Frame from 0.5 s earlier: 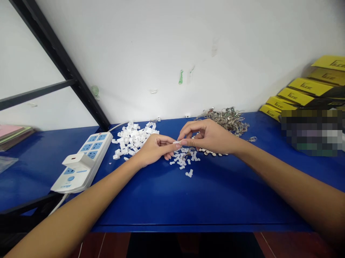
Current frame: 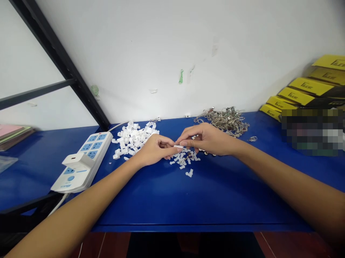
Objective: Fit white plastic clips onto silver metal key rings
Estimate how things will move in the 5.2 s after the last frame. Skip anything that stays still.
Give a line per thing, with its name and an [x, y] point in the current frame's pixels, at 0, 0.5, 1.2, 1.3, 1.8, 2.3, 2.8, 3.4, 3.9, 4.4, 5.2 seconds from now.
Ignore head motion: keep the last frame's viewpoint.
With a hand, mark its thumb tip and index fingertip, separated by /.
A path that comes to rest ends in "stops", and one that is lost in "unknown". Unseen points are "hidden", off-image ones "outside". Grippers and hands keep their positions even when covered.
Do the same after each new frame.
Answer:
silver metal key ring: [191, 145] [183, 154] [185, 153] [185, 154] [186, 154] [185, 155] [185, 155] [186, 155] [185, 148] [188, 142] [231, 109]
right hand: [181, 145]/[176, 147] [180, 135]/[179, 140] [194, 122]/[189, 124] [195, 121]/[190, 123] [219, 108]/[217, 110] [215, 122]/[215, 124] [233, 135]/[231, 137] [188, 144]/[188, 145] [181, 148]/[182, 149] [194, 129]/[199, 132] [231, 105]/[236, 108]

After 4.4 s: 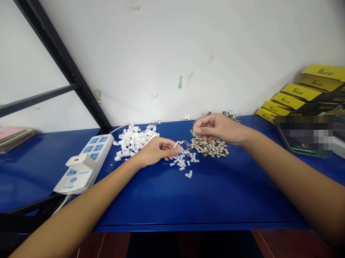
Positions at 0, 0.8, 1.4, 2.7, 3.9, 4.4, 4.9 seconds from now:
white plastic clip: [177, 144] [178, 143] [178, 142] [172, 135] [174, 137] [173, 138] [150, 131]
silver metal key ring: [188, 144] [228, 113] hidden hidden hidden hidden hidden
left hand: [182, 152]/[182, 151] [182, 151]/[181, 154] [182, 148]/[180, 154] [179, 137]/[173, 151] [178, 140]/[175, 142] [174, 140]/[172, 141] [154, 133]/[145, 139]
right hand: [193, 132]/[198, 135] [228, 109]/[233, 112] [184, 135]/[187, 141] [185, 159]/[191, 156] [178, 148]/[182, 147] [181, 142]/[181, 144] [205, 136]/[210, 137]

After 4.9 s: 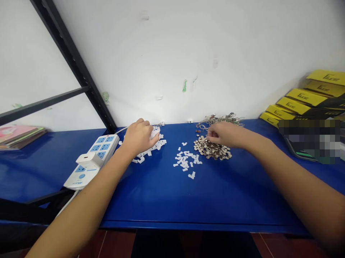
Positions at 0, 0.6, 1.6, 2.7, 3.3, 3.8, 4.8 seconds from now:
white plastic clip: [162, 123] [162, 123] [160, 124] [182, 137] [180, 137] [180, 136] [178, 139]
silver metal key ring: [157, 125] [157, 125] [155, 124] [181, 126] [180, 128] [183, 140] [183, 146]
left hand: [158, 134]/[150, 139] [159, 132]/[147, 136] [172, 144]/[170, 145] [182, 139]/[183, 132] [182, 141]/[181, 130] [179, 137]/[178, 134] [184, 142]/[186, 144]
right hand: [208, 138]/[214, 140] [211, 125]/[211, 127] [165, 123]/[161, 124] [186, 144]/[178, 137] [187, 141]/[176, 135] [186, 142]/[176, 137] [187, 143]/[183, 142]

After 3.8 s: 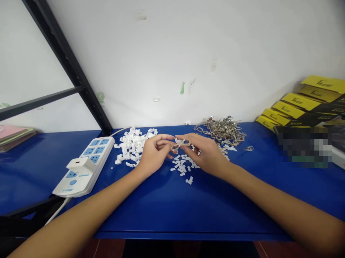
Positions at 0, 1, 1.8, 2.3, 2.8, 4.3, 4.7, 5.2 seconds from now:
white plastic clip: [178, 141] [176, 144] [175, 148] [175, 151] [176, 152] [179, 144] [176, 143] [177, 142]
silver metal key ring: [181, 145] [181, 152] [183, 157] [182, 160] [182, 161] [182, 157] [198, 135] [198, 132]
left hand: [177, 142]/[176, 138] [182, 147]/[184, 149] [181, 151]/[181, 155] [182, 157]/[186, 157] [184, 158]/[186, 158] [184, 146]/[179, 160] [180, 145]/[178, 155] [181, 144]/[177, 155]
right hand: [184, 146]/[174, 141] [185, 148]/[180, 146] [184, 146]/[180, 147] [181, 149]/[173, 150] [178, 147]/[173, 151] [178, 146]/[186, 153] [198, 126]/[198, 135] [202, 123]/[200, 133]

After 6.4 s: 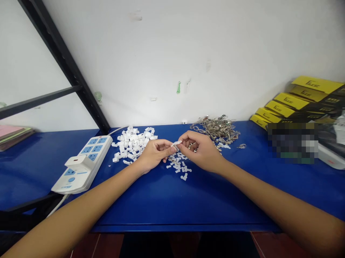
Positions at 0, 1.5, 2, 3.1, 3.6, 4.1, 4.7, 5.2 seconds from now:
left hand: [179, 150]/[176, 150] [176, 146]/[174, 144] [177, 150]/[174, 147] [178, 152]/[175, 152] stops
right hand: [178, 145]/[180, 146] [195, 121]/[197, 126] [245, 107]/[244, 109] unknown

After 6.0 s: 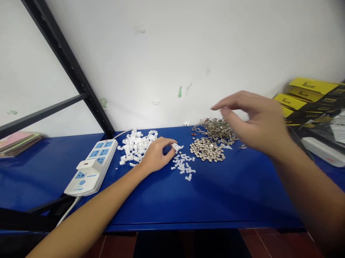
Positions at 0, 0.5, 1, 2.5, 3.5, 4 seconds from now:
white plastic clip: [177, 147] [174, 144] [140, 128] hidden hidden hidden
left hand: [174, 148]/[178, 143] [173, 146]/[176, 145] [140, 127]/[148, 126] [172, 150]/[177, 149] stops
right hand: [224, 112]/[213, 113] [191, 137]/[186, 141] [193, 135]/[188, 139] [188, 148]/[190, 151] [202, 134]/[194, 136] [198, 135]/[195, 137]

